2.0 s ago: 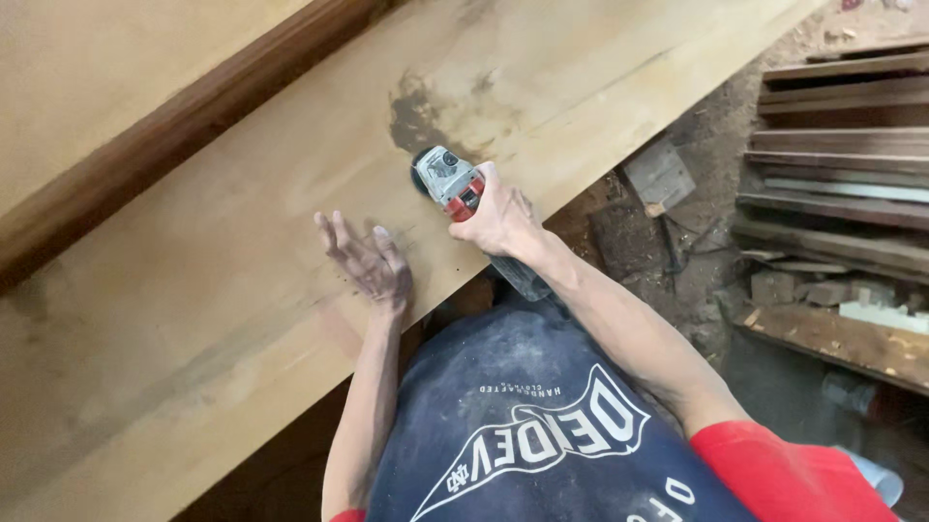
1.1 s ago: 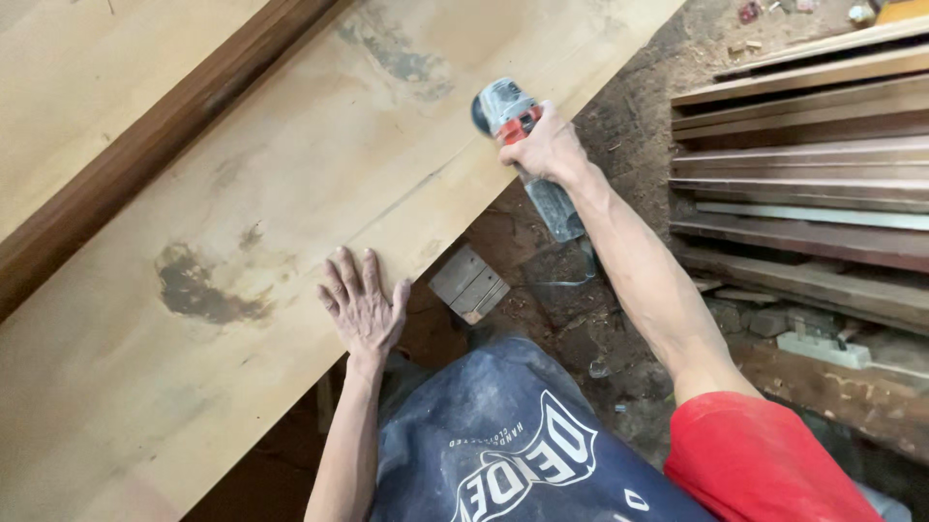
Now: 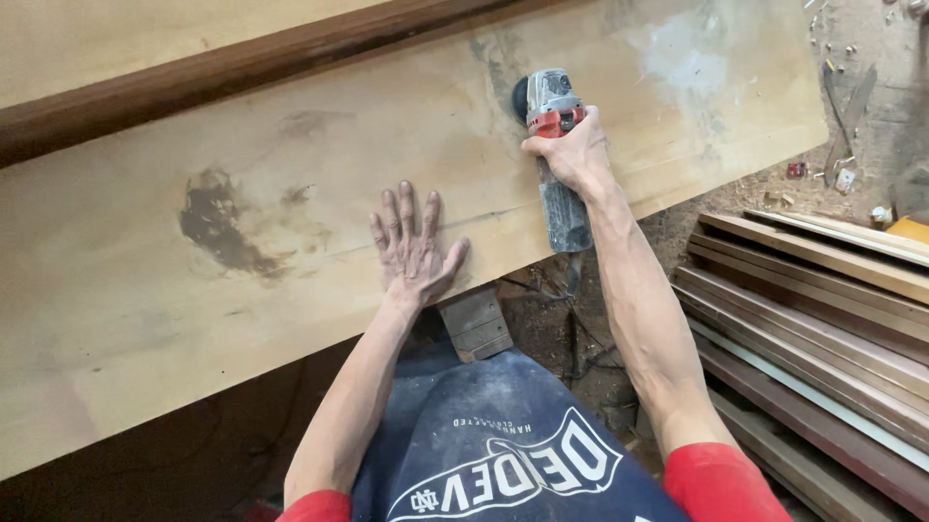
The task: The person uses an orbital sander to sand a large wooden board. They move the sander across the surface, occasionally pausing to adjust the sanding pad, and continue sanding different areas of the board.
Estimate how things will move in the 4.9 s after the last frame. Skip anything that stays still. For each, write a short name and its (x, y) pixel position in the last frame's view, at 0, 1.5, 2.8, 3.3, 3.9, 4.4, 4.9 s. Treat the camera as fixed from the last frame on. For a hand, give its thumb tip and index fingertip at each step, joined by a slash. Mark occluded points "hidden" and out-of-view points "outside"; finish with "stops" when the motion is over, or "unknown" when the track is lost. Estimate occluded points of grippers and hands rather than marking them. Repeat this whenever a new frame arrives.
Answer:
red and grey corded sander: (557, 157) (527, 133) (526, 104) (507, 113) (536, 95) (547, 156) (519, 142)
right hand: (523, 144)/(575, 112) (502, 117)/(555, 79) (489, 98)/(536, 66) (480, 98)/(530, 56) (498, 86)/(540, 63) (523, 138)/(581, 112) (487, 133)/(540, 97)

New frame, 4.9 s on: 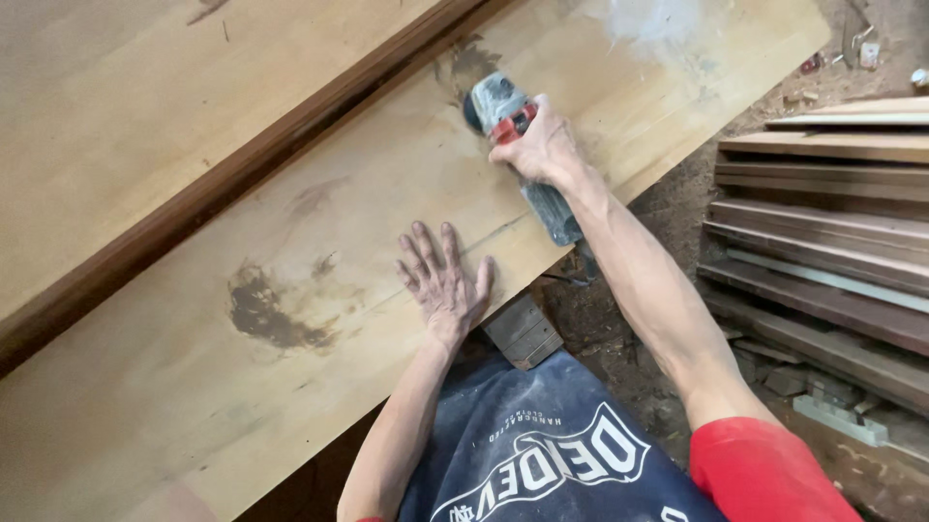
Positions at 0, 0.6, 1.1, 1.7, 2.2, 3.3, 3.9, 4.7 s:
red and grey corded sander: (524, 155) (544, 115) (491, 134) (620, 200) (638, 200) (764, 143) (669, 93) (675, 95)
left hand: (489, 263)/(443, 225) (489, 265)/(447, 225) (487, 261)/(444, 222) (480, 251)/(447, 216) (491, 249)/(449, 218) (650, 195)/(606, 163) (655, 170)/(596, 143) (647, 165)/(596, 138)
right hand: (492, 157)/(532, 105) (511, 111)/(553, 71) (465, 135)/(499, 88) (603, 200)/(636, 166) (617, 195)/(651, 160) (743, 150)/(762, 100) (653, 103)/(665, 50) (663, 103)/(674, 51)

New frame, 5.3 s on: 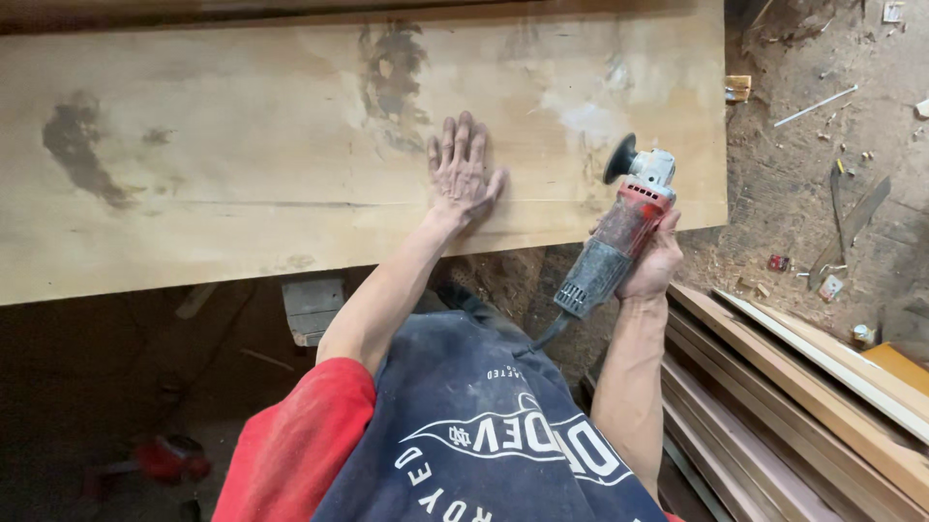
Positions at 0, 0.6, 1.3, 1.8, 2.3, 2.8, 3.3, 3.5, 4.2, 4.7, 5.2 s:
red and grey corded sander: (620, 232) (573, 217) (564, 224) (570, 208) (536, 188) (441, 186) (517, 170) (521, 156) (529, 162) (616, 154) (639, 159)
long wooden board with dark patches: (22, 162) (22, 162) (68, 133) (40, 180) (77, 206) stops
left hand: (501, 174)/(476, 124) (465, 68)/(443, 22) (471, 61)/(434, 27) (458, 88)/(420, 57) (532, 249)/(523, 211) (476, 252)/(444, 225) (419, 187)/(391, 139) (424, 186)/(395, 135) stops
right hand: (681, 214)/(628, 195) (621, 203)/(582, 188) (601, 212)/(573, 198) (607, 188)/(579, 178) (581, 177)/(544, 158) (437, 165)/(435, 174) (491, 158)/(528, 146) (501, 143)/(514, 134) (499, 152)/(539, 129) (594, 142)/(610, 135) (617, 145)/(631, 135)

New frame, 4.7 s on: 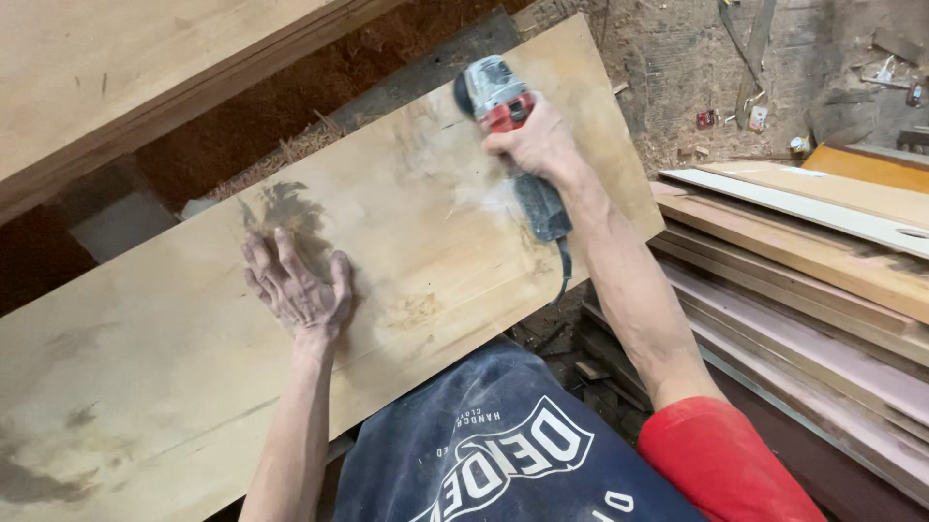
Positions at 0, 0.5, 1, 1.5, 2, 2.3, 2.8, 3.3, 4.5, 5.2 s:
red and grey corded sander: (518, 145) (544, 140) (455, 212) (307, 267) (283, 292) (264, 257) (218, 264) (434, 217) (513, 297) (477, 281)
left hand: (340, 260)/(277, 229) (342, 262)/(284, 231) (331, 256)/(267, 234) (259, 295)/(192, 286) (230, 298)/(170, 290) (225, 297)/(167, 288) (232, 301)/(166, 292) (233, 295)/(157, 285) (375, 283)/(321, 255) (320, 289)/(253, 265)
right hand: (488, 145)/(502, 124) (514, 138)/(524, 116) (418, 221)/(442, 170) (277, 279)/(291, 239) (255, 309)/(266, 259) (235, 268)/(246, 239) (174, 272)/(200, 216) (402, 210)/(406, 192) (499, 306)/(523, 262) (448, 281)/(460, 250)

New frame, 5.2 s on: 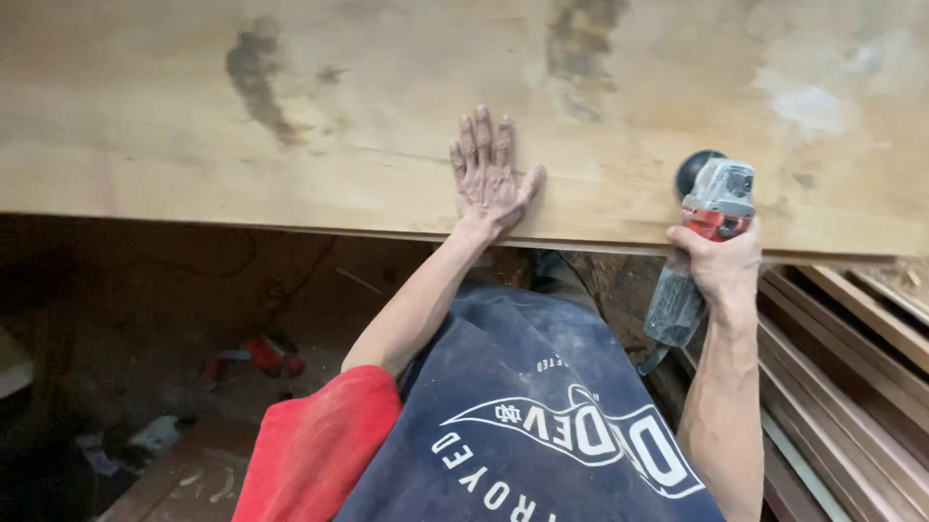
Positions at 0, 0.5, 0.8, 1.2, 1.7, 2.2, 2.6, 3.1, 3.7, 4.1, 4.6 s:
red and grey corded sander: (701, 246) (294, 130) (364, 125) (405, 175) (767, 203) (744, 224) (475, 194) (431, 142) (327, 51) (132, 12) outside
left hand: (538, 173)/(500, 118) (263, 135)/(207, 116) (265, 130)/(205, 108) (288, 128)/(225, 109) (493, 141)/(445, 91) (503, 141)/(459, 90) (386, 132)/(351, 93) (294, 116)/(247, 93) (286, 120)/(248, 92) (190, 94)/(149, 69) (116, 68)/(47, 53)
right hand: (673, 230)/(699, 210) (266, 139)/(305, 93) (325, 125)/(370, 85) (380, 182)/(421, 140) (733, 185)/(766, 163) (702, 208)/(757, 183) (457, 214)/(489, 145) (387, 150)/(435, 101) (283, 53)/(303, 25) (94, 26)/outside outside

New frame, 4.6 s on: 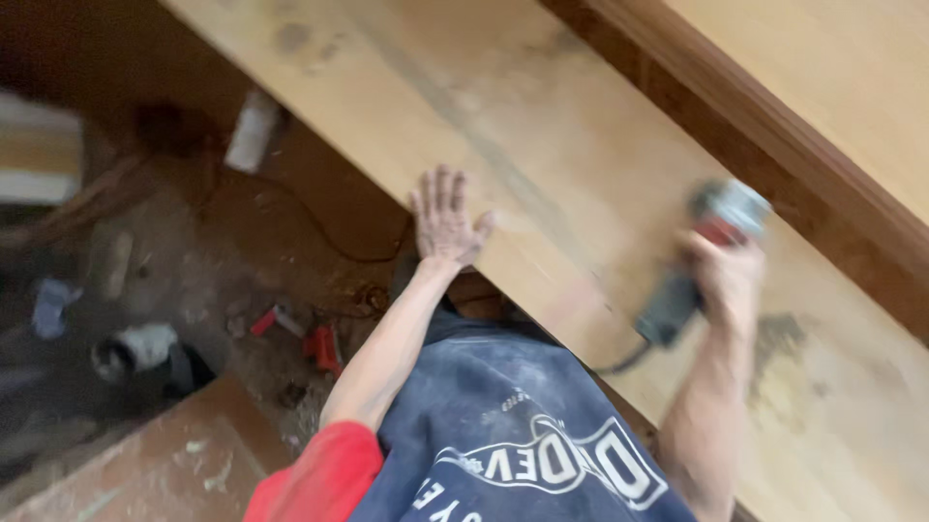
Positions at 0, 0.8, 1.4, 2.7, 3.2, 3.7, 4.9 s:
red and grey corded sander: (704, 261) (394, 130) (353, 101) (319, 85) (568, 349) (553, 254) outside
left hand: (492, 216)/(458, 170) (300, 67)/(251, 18) (322, 133)/(290, 98) (258, 189)/(248, 167) (374, 262)/(379, 240) (412, 132)/(399, 82) (236, 6)/outside
right hand: (689, 236)/(708, 227) (366, 124)/(413, 104) (327, 96)/(340, 71) (291, 71)/(307, 62) (559, 325)/(578, 327) (544, 230)/(564, 224) outside

